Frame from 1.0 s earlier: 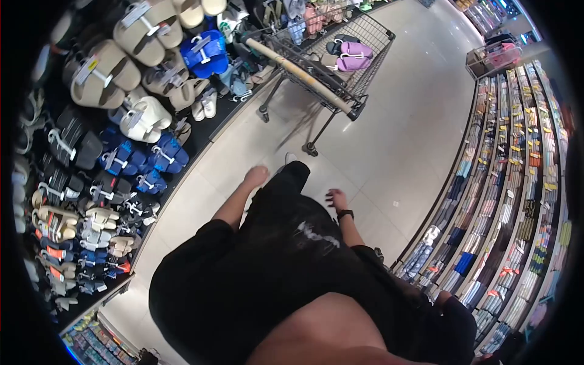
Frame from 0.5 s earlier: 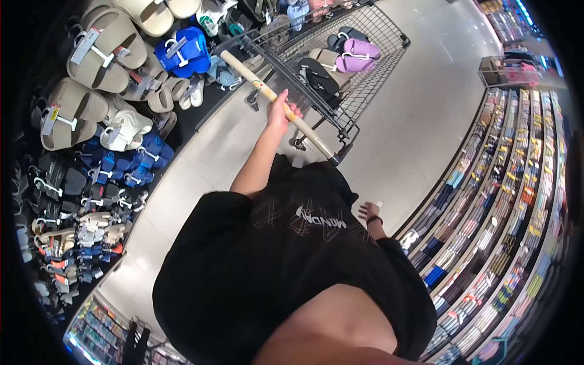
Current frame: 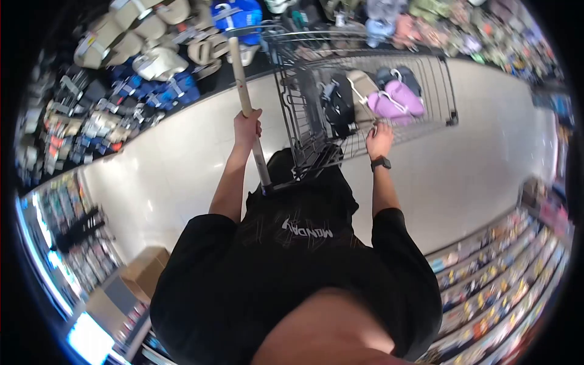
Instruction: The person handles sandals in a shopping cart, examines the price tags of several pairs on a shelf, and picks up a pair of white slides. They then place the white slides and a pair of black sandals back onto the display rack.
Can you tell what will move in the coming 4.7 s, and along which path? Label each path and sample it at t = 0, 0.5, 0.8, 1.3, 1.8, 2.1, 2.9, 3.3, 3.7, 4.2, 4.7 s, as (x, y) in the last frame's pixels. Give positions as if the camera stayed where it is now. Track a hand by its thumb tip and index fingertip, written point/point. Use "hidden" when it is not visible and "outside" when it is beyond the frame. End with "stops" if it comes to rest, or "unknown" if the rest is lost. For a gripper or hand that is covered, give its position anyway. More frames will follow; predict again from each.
metal shopping cart: (351, 100) (346, 98) (351, 98) (356, 100) (357, 103) (349, 108) (357, 93) (361, 93) (355, 93) stops
pair of black sandals: (339, 107) (339, 107) (339, 107) (339, 107) (339, 107) (339, 107) (337, 106) (345, 91) (427, 90) (493, 150) (486, 140)
left hand: (260, 111)/(258, 116) (247, 141)/(239, 145) (241, 142)/(232, 147) (239, 133)/(230, 138) (237, 114)/(228, 115) (339, 91)/(330, 91) (330, 85)/(324, 86) (351, 89)/(343, 82) (440, 99)/(439, 84) (501, 166)/(505, 152) (504, 163)/(508, 150)
right hand: (373, 131)/(377, 128) (364, 136)/(366, 138) (361, 139)/(362, 141) (382, 138)/(383, 138) (397, 137)/(400, 138) (398, 134)/(400, 135) (395, 135)/(397, 135) (389, 134)/(391, 134) (429, 126)/(432, 117) (502, 161)/(505, 155) (499, 156)/(501, 151)

